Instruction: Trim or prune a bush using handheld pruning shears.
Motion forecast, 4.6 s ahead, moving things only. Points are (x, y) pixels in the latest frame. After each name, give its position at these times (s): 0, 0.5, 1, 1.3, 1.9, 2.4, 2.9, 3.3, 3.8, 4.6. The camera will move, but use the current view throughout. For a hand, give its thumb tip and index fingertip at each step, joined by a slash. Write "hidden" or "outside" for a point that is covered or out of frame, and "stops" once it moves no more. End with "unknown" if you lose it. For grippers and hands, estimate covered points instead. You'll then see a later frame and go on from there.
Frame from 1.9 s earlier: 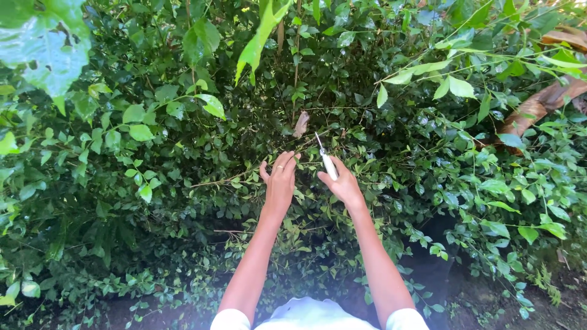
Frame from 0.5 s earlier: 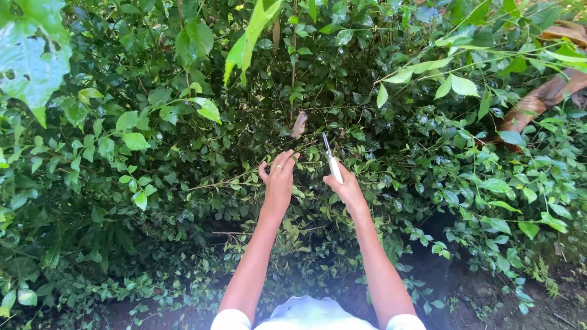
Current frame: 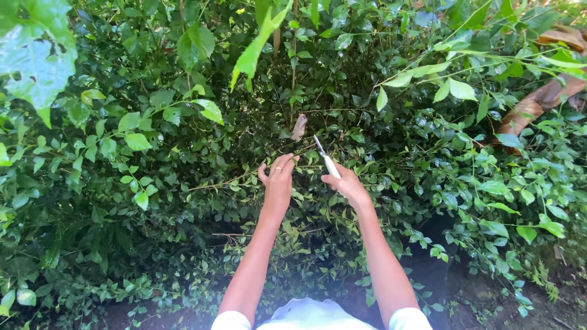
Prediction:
white-handled pruning shears: (328, 162) (325, 154) (328, 158) (335, 165) (342, 189) (327, 190) (322, 180) (322, 182) (322, 183) (316, 166)
right hand: (321, 178)/(328, 163) (317, 171)/(323, 155) (319, 175)/(327, 158) (326, 181)/(337, 165) (333, 204)/(339, 185) (316, 206)/(323, 185) (312, 193)/(320, 175) (312, 196)/(319, 181) (312, 195)/(319, 180) (308, 178)/(314, 163)

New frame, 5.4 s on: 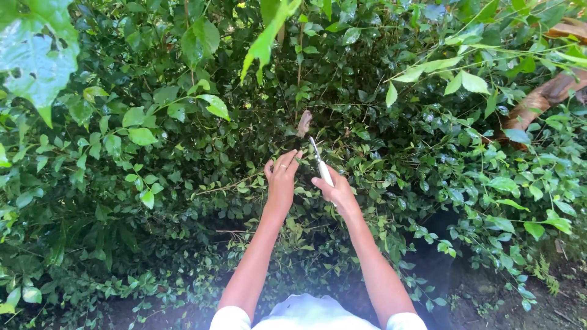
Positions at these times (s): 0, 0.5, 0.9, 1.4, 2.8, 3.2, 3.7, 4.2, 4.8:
white-handled pruning shears: (323, 168) (328, 172) (333, 180) (333, 181) (330, 220) (323, 232) (318, 213) (316, 208) (319, 200)
thin leafy branch: (265, 171) (264, 172) (261, 170) (258, 179) stops
left hand: (291, 169)/(301, 152) (292, 169)/(300, 152) (290, 165)/(294, 148) (293, 168)/(288, 149) (285, 185)/(283, 175) (287, 184)/(282, 175) (284, 190)/(281, 176) (279, 192)/(281, 167) (274, 188)/(280, 165)
right hand: (311, 180)/(319, 166) (318, 185)/(325, 169) (323, 191)/(329, 172) (322, 193)/(330, 176) (316, 229)/(323, 217) (308, 244)/(320, 225) (305, 223)/(318, 214) (303, 220)/(310, 220) (305, 213)/(319, 195)

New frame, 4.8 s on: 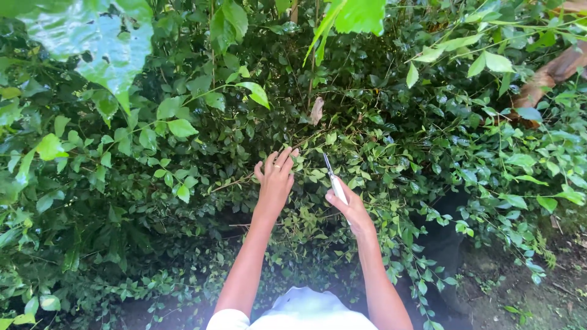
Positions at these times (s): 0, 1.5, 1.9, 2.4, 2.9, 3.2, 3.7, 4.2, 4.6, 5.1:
white-handled pruning shears: (336, 184) (333, 170) (331, 163) (331, 167) (338, 176) (339, 179) (341, 178) (343, 179) (345, 177) (336, 182)
thin leafy branch: (271, 169) (272, 167) (270, 168) (267, 165) (268, 164) (268, 164) (269, 164) (272, 169) (262, 167) (255, 170)
left hand: (289, 174)/(296, 151) (286, 173)/(299, 155) (284, 172)/(297, 156) (280, 170)/(293, 153) (282, 171)/(294, 149) (283, 167)/(291, 145) (292, 162)/(290, 143) (290, 174)/(294, 143) (273, 171)/(288, 149) (268, 176)/(281, 161)
right hand: (323, 197)/(333, 179) (324, 182)/(331, 166) (324, 178)/(330, 160) (323, 183)/(325, 166) (330, 190)/(332, 171) (332, 194)/(334, 176) (334, 192)/(336, 172) (335, 193)/(339, 172) (338, 192)/(341, 173) (328, 195)/(332, 174)

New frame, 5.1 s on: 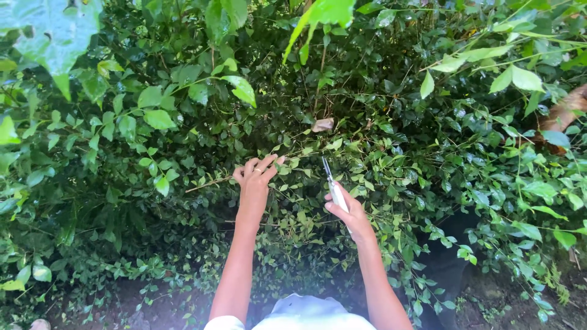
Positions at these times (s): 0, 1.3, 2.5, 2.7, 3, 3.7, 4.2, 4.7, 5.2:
white-handled pruning shears: (336, 192) (331, 190) (332, 193) (329, 194) (324, 196) (324, 192) (325, 193) (319, 196) (316, 193)
thin leafy branch: (255, 170) (252, 177) (258, 183) (258, 184) (261, 185) (260, 186) (260, 186) (261, 188) (260, 192)
left hand: (266, 177)/(280, 164) (268, 174)/(275, 165) (263, 185)/(282, 168) (265, 185)/(282, 168) (270, 187)/(289, 171) (269, 186)/(290, 170) (271, 182)/(279, 163) (270, 178)/(271, 158) (281, 188)/(277, 159)
right hand: (326, 205)/(333, 182) (321, 204)/(329, 183) (322, 208)/(329, 185) (320, 211)/(326, 187) (316, 211)/(322, 187) (315, 208)/(319, 187) (315, 208)/(322, 185) (310, 212)/(315, 188) (308, 211)/(313, 184)

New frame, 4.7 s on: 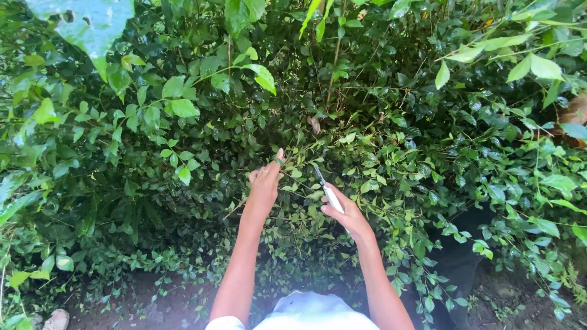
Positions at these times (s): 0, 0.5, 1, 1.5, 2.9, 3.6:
left hand: (280, 174)/(281, 155) (291, 184)/(287, 155) (283, 175)/(285, 151) (286, 177)/(285, 153) (287, 182)/(286, 166) (295, 187)/(288, 178)

